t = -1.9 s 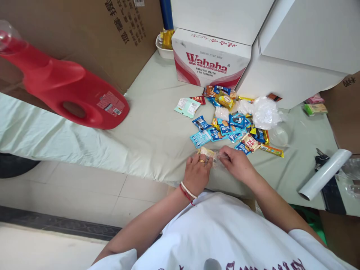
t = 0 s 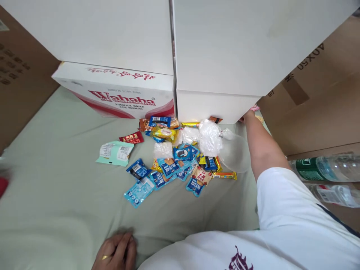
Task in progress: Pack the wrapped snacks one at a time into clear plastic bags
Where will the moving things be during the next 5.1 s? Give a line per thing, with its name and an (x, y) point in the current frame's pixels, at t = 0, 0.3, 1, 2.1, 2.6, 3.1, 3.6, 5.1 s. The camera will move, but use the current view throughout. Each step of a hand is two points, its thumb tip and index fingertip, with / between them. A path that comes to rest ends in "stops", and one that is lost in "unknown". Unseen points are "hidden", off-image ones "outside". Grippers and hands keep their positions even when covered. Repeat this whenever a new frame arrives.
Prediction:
yellow snack packets: hidden (252, 113) (255, 122) stops
clear plastic bag: hidden (252, 113) (255, 122) stops
clear plastic bag: hidden hidden (206, 136) (183, 206) (173, 198) (173, 206) (180, 209) (184, 204)

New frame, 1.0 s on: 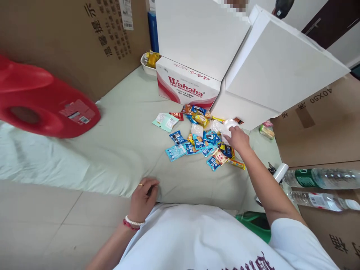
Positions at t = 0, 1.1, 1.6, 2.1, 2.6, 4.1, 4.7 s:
clear plastic bag: (228, 129) (206, 167) (198, 162) (197, 168) (202, 170) (199, 173) (192, 177)
left hand: (156, 185)/(160, 184) (202, 164)/(199, 168) (194, 167)/(192, 169) (189, 164)/(186, 160) (199, 166)/(195, 162) (182, 172)/(185, 162) (177, 190)/(184, 168)
right hand: (228, 134)/(230, 131) (209, 171)/(206, 171) (211, 166)/(207, 161) (206, 162)/(206, 165) (205, 163)/(206, 166) (222, 184)/(223, 181) (198, 180)/(201, 178)

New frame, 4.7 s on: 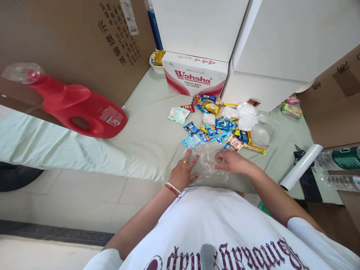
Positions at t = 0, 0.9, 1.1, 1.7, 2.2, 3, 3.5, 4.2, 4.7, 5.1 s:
blue snack packets: (222, 138) (222, 138) (222, 138) (222, 138) (221, 135) (219, 132) (222, 131) (213, 142) (225, 127) (223, 124)
left hand: (195, 175)/(199, 155) (192, 166)/(195, 156) (190, 163)/(189, 154) (189, 169)/(192, 157) (187, 173)/(191, 161) (187, 172)/(190, 161) (187, 172)/(191, 161) (186, 174)/(189, 163) (185, 175)/(188, 164) (184, 170)/(185, 161)
right hand: (213, 165)/(215, 163) (211, 161)/(207, 157) (217, 174)/(214, 165) (236, 163)/(231, 160) (213, 136)/(210, 129) (214, 134)/(222, 123) (222, 132)/(222, 131) (210, 139)/(216, 140) (219, 129)/(224, 127) (223, 129)/(223, 127)

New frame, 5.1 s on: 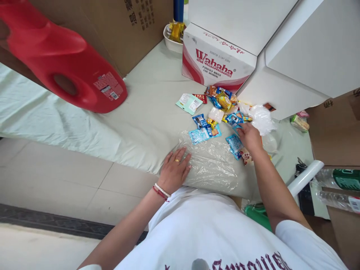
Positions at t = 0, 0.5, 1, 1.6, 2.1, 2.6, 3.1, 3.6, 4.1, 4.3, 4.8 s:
clear plastic bag: (210, 164) (210, 164) (210, 164) (210, 164) (203, 154) (203, 155) (195, 157) (212, 161) (214, 159) (202, 154) (202, 160)
blue snack packets: (236, 123) (201, 158) (202, 161) (202, 162) (203, 158) (203, 158) (199, 159) (207, 155) (211, 158) (202, 154) (202, 160)
left hand: (189, 166)/(191, 156) (185, 164)/(189, 154) (182, 166)/(185, 155) (173, 187)/(184, 185) (183, 153)/(179, 157) (187, 146)/(179, 128) (182, 146)/(184, 145) (202, 158)/(206, 159) (206, 159)/(207, 158) (200, 158)/(199, 144) (203, 156)/(199, 148)
right hand: (237, 129)/(236, 126) (198, 157)/(200, 156) (204, 158)/(200, 156) (210, 178)/(204, 165) (226, 161)/(226, 165) (205, 141)/(207, 136) (204, 157)/(201, 157) (202, 174)/(196, 170) (224, 160)/(223, 159) (209, 159)/(204, 160) (201, 170)/(201, 157)

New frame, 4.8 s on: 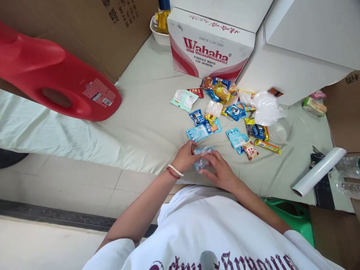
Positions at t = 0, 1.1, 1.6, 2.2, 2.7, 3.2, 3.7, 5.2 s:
clear plastic bag: (203, 158) (302, 105) (303, 104) stops
blue snack packets: (203, 158) (301, 105) (302, 104) stops
clear plastic bag: hidden hidden hidden (267, 101) (236, 121) (211, 155) (207, 158) (207, 160)
right hand: (201, 170)/(200, 156) (305, 105)/(305, 104) unknown

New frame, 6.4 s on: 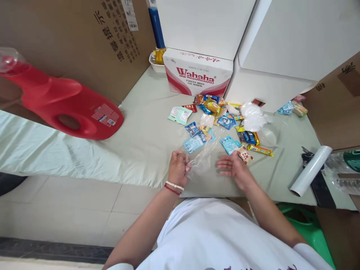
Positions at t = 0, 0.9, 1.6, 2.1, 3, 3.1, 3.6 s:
clear plastic bag: (200, 156) (206, 164) (202, 170) stops
light blue snack packets: (193, 143) (193, 143) (193, 143) (198, 137) (226, 129) (227, 143) (220, 131)
left hand: (184, 149)/(182, 154) (188, 165)/(191, 161) (187, 185)/(191, 170) (175, 183)/(178, 169) (179, 170)/(179, 159) (181, 164)/(180, 154) (186, 155)/(182, 143)
right hand: (234, 145)/(224, 153) (228, 151)/(232, 159) (209, 134)/(211, 131) (201, 130)/(206, 130) (221, 131)/(224, 136) (227, 143)/(230, 142) (218, 135)/(221, 121)

